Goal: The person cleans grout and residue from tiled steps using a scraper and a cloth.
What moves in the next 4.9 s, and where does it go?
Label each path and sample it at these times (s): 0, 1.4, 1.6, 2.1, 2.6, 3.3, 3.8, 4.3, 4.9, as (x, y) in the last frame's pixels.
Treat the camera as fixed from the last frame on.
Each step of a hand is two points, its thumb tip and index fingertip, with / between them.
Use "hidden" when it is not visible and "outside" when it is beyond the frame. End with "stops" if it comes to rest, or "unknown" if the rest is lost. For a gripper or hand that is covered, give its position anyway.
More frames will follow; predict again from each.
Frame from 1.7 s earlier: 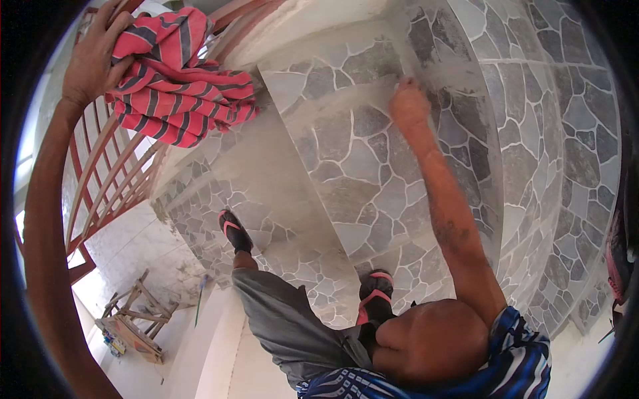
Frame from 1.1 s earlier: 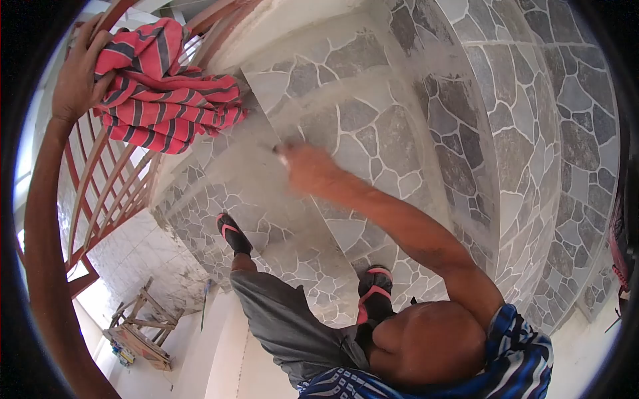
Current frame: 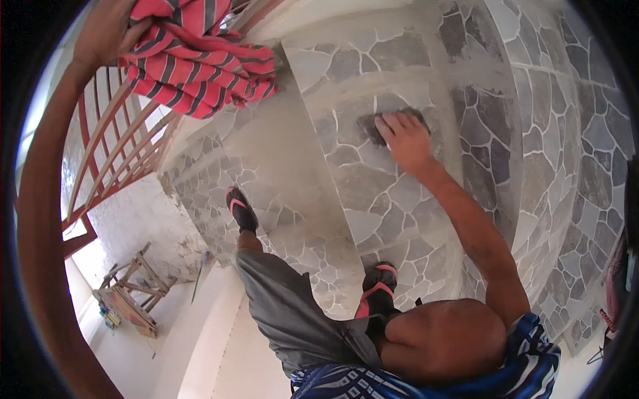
red striped cloth: (195, 58) (197, 71) (196, 67) (196, 72) (196, 66) (197, 58) (197, 56) (200, 54) (201, 50)
dark scouring pad: (393, 125) (369, 118) (369, 122) (350, 114) (351, 125) (386, 98) (406, 118) (415, 86) (425, 100)
left hand: (155, 18)/outside (145, 22)/outside (146, 14)/outside (147, 21)/outside (141, 16)/outside (147, 18)/outside (158, 20)/outside (134, 18)/outside (134, 16)/outside
right hand: (387, 134)/(379, 120) (358, 125)/(348, 111) (356, 134)/(346, 121) (337, 123)/(327, 108) (336, 137)/(325, 124) (375, 108)/(366, 92) (399, 132)/(389, 115) (408, 96)/(400, 79) (425, 109)/(418, 91)

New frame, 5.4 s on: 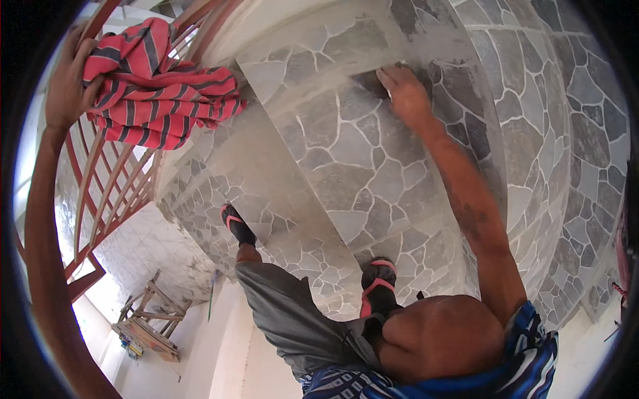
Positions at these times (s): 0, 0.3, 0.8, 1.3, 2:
dark scouring pad: (381, 80) (379, 79) (380, 80) (378, 96) hidden
right hand: (388, 95)/(380, 75) (387, 95)/(380, 73) (390, 93)/(379, 77) (391, 100)/(380, 83) (359, 36)/(356, 32)

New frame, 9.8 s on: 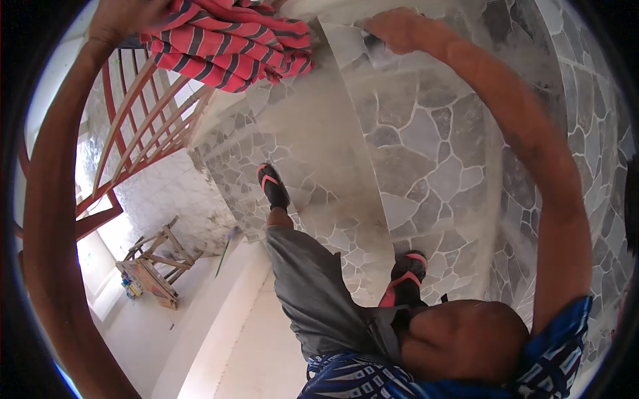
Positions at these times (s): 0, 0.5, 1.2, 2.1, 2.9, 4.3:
red striped cloth: (227, 42) (228, 42) (226, 42) (225, 43) (229, 39) (231, 23)

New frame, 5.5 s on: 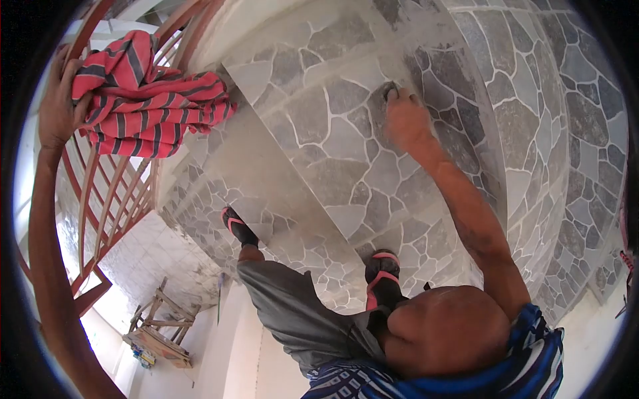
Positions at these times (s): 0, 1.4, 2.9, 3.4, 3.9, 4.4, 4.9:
dark scouring pad: (393, 94) (394, 88) (368, 27) (353, 27) (344, 15) (345, 13) (337, 8)
right hand: (393, 110)/(398, 91) (391, 99)/(395, 84) (366, 42)/(368, 35) (357, 35)/(358, 25) (345, 17)/(348, 10) (335, 20)/(336, 15) (331, 22)/(334, 17)

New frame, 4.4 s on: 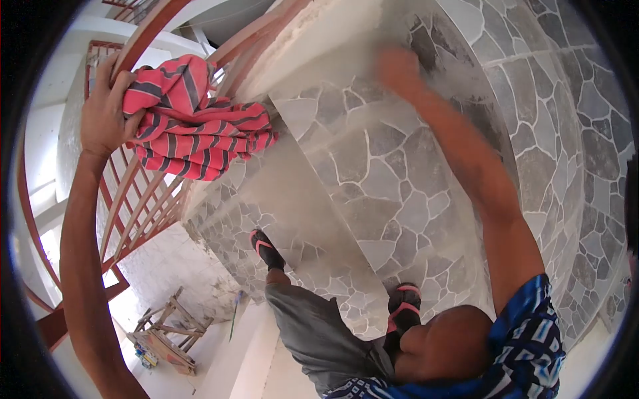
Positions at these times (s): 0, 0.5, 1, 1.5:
dark scouring pad: (385, 56) (378, 50) (372, 55) hidden
right hand: (376, 63)/(377, 57) (372, 65)/(374, 59) (373, 58)/(376, 49) (412, 50)/(416, 37)

